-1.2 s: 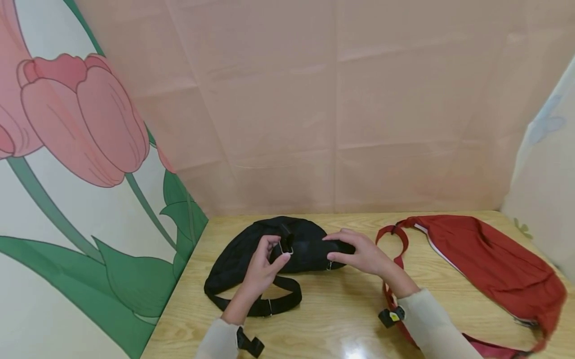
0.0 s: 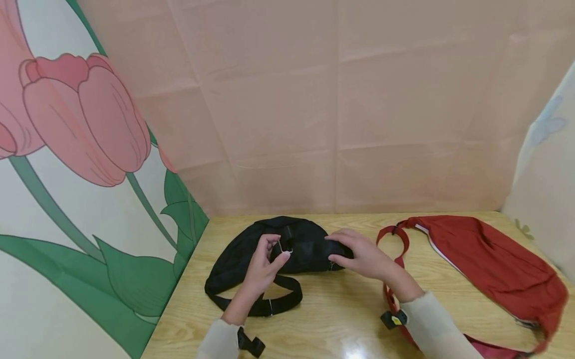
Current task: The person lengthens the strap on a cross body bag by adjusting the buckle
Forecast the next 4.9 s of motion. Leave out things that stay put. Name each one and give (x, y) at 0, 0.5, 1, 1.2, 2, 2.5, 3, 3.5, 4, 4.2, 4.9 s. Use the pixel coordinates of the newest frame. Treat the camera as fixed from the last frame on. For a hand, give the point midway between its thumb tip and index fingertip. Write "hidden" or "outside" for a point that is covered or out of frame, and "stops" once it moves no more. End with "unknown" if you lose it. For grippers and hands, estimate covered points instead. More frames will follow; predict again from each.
right hand: (337, 250) (326, 252) (330, 251) (332, 251) (338, 251) (340, 250) (342, 250) (344, 249) (346, 248) stops

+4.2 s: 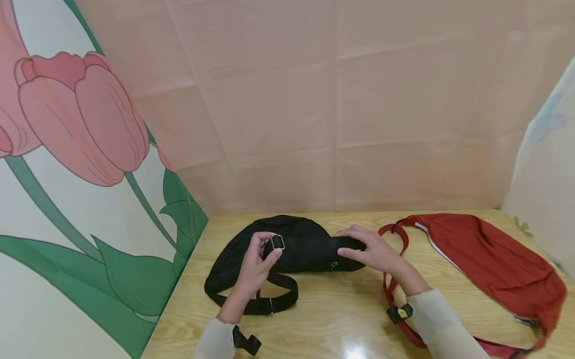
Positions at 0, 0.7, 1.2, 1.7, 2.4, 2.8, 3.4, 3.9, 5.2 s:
left hand: (288, 244) (288, 244) (292, 249) (306, 259) (324, 285) (333, 308) (339, 335) (336, 336) (274, 248)
right hand: (347, 246) (348, 245) (352, 243) (359, 244) (372, 264) (378, 280) (372, 295) (367, 296) (330, 339)

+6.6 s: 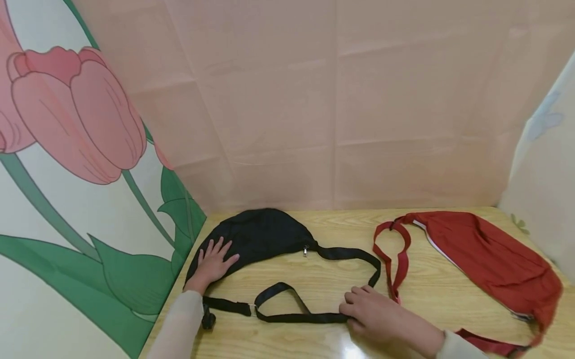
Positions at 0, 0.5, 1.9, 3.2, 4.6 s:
right hand: (356, 322) (366, 311) (360, 302) (434, 294) (512, 312)

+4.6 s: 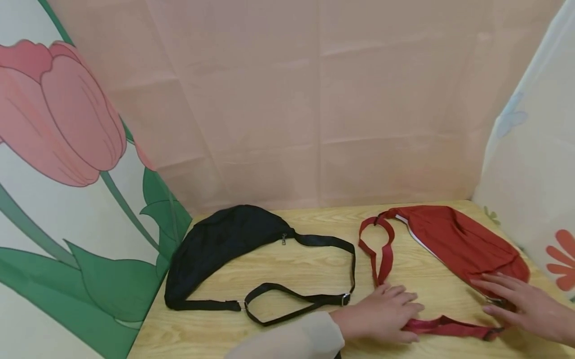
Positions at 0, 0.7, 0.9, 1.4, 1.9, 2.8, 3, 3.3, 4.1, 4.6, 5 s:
red cross body bag: (464, 247) (461, 245) (460, 245) (454, 246) (450, 247) (443, 242) stops
left hand: (435, 327) (421, 318) (408, 299) (394, 275) (388, 269) (433, 282) (434, 280) (435, 283) (440, 282) (441, 282) (444, 278)
right hand: (487, 297) (476, 293) (464, 290) (451, 303) (442, 294) (448, 276) (449, 272) (447, 269) (451, 269) stops

